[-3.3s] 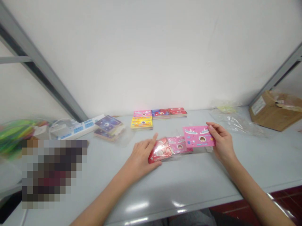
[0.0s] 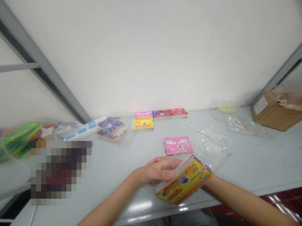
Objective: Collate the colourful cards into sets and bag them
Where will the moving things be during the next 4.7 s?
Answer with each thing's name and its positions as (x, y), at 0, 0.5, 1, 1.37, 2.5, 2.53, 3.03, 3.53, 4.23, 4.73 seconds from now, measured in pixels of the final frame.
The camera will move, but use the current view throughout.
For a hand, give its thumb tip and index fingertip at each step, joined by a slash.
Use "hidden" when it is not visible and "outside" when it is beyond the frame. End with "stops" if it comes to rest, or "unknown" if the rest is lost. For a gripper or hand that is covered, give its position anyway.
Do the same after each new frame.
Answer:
clear plastic bag of cards: (186, 176) (184, 169) (167, 151) (145, 124) (152, 138) (152, 138) (153, 139) (152, 137) (145, 143) (145, 143)
pink card: hidden hidden hidden (144, 125) (151, 139) (151, 139) (152, 139) (150, 138) (144, 143) (144, 143)
pink card: (178, 145) (178, 145) (178, 145) (178, 145) (178, 145) (178, 145) (179, 136) (178, 134) (174, 133) (174, 133)
left hand: (174, 180)/(193, 175) (173, 173)/(191, 162) (161, 155)/(173, 138) (149, 135)/(140, 117) (151, 149)/(149, 128) (151, 149)/(149, 128) (151, 151)/(150, 128) (150, 148)/(147, 126) (196, 185)/(184, 159) unknown

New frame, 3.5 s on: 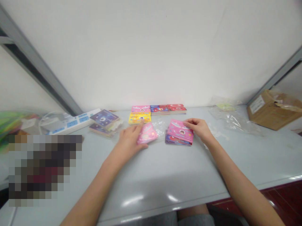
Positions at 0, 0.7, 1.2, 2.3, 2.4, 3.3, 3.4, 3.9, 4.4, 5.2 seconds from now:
clear plastic bag of cards: (149, 133) (142, 139) (142, 139) (154, 135) (156, 137) (161, 139) (162, 139) (162, 141) (153, 132) (158, 137)
pink card: (148, 134) (141, 139) (141, 139) (151, 136) (152, 137) hidden hidden hidden hidden hidden
pink card: (181, 131) (179, 130) (178, 130) (173, 131) (173, 132) (171, 137) (169, 138) (162, 140) (153, 131) (156, 138)
left hand: (147, 144)/(145, 122) (195, 182)/(182, 156) unknown
right hand: (184, 124)/(183, 124) (182, 125)/(182, 125) (182, 123)/(180, 124) (180, 123)/(176, 122) (180, 123)/(176, 121) (177, 125)/(174, 124) (177, 125)/(175, 121) (172, 132)/(168, 136) (180, 136)/(184, 129) (181, 126)/(179, 128)

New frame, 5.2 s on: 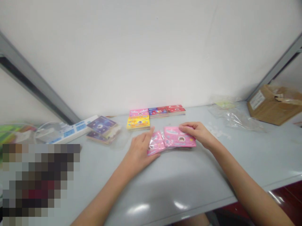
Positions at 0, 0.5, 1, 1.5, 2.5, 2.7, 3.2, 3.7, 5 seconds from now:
pink card: (156, 143) (153, 149) hidden hidden hidden hidden hidden hidden hidden
pink card: (180, 136) (169, 138) (159, 146) (153, 141) (151, 141) (151, 141) (153, 143) (156, 148) hidden
red and blue card: hidden (178, 139) (178, 139) (178, 139) (181, 141) (181, 140) (182, 129) (174, 141) (151, 141)
left hand: (159, 154)/(155, 128) (161, 154)/(155, 129) (162, 156)/(156, 131) (157, 148)/(150, 128) (156, 147)/(148, 128) (155, 147)/(147, 128) (156, 153)/(152, 127) (164, 163)/(159, 129) (157, 148)/(147, 124)
right hand: (181, 129)/(178, 131) (181, 124)/(180, 122) (174, 133)/(170, 130) (180, 136)/(181, 134) (183, 135)/(183, 136) (183, 134)/(184, 135) (187, 121)/(186, 120) (180, 126)/(178, 123) (183, 136)/(185, 136)

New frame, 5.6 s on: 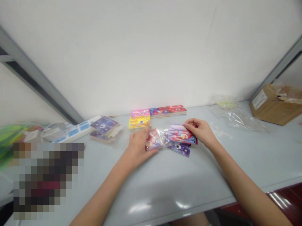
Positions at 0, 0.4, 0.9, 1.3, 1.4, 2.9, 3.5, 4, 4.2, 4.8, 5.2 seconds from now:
clear plastic bag of cards: (156, 139) (158, 142) (159, 142) (161, 145) (162, 146) (152, 141) (153, 142) (158, 145) (160, 146) (167, 156) (163, 145)
red and blue card: (183, 134) (182, 137) (181, 137) (177, 141) (175, 143) (152, 141) (152, 143) (156, 146) (158, 147) hidden hidden
purple card: (180, 149) (180, 149) (180, 149) (180, 149) hidden (180, 140) (185, 130) (186, 141) (183, 145) (169, 156) (161, 146)
purple card: hidden hidden hidden hidden hidden (171, 137) (171, 137) (171, 137) (171, 137) (171, 137) (180, 136)
left hand: (157, 150)/(150, 123) (161, 156)/(156, 126) (161, 155)/(154, 125) (166, 159)/(158, 128) (167, 162)/(159, 129) (158, 148)/(147, 125) (158, 150)/(149, 125) (162, 157)/(157, 127) (164, 161)/(159, 128) (172, 171)/(169, 138) (165, 157)/(159, 130)
right hand: (184, 125)/(185, 126) (181, 125)/(182, 127) (183, 123)/(182, 123) (186, 122)/(187, 125) (185, 123)/(185, 125) (179, 142)/(181, 138) (189, 122)/(189, 123) (183, 132)/(183, 135) (182, 132)/(181, 135) (169, 135)/(168, 126) (180, 129)/(180, 126)

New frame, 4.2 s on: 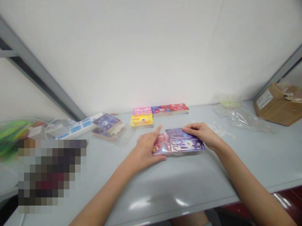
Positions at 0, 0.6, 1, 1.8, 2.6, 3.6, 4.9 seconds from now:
clear plastic bag of cards: (162, 144) (169, 154) (165, 143) (158, 139) (164, 144) (164, 149) (164, 147)
purple card: (186, 143) (171, 154) (163, 143) (158, 139) (162, 145) hidden hidden
purple card: (173, 132) (173, 132) (183, 134) (188, 124) (184, 135) (165, 149) (161, 148)
left hand: (165, 158)/(162, 126) (174, 168)/(171, 135) (167, 154)/(161, 127) (161, 150)/(154, 125) (167, 159)/(162, 127) (169, 162)/(164, 130) (165, 161)/(160, 130)
right hand: (184, 130)/(183, 134) (172, 133)/(170, 124) (182, 128)/(182, 124) (194, 117)/(197, 119) (188, 121)/(186, 124) (168, 140)/(164, 136) (175, 126)/(175, 126)

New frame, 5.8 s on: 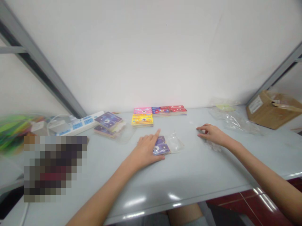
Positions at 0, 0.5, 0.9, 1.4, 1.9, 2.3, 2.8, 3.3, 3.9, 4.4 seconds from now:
right hand: (200, 134)/(197, 130) (204, 137)/(204, 138) (191, 136)/(191, 136) (196, 136)/(193, 132) (199, 136)/(196, 135) (186, 136)/(182, 133) (212, 146)/(207, 142) (196, 138)/(192, 135) (202, 143)/(198, 139) (187, 139)/(183, 136)

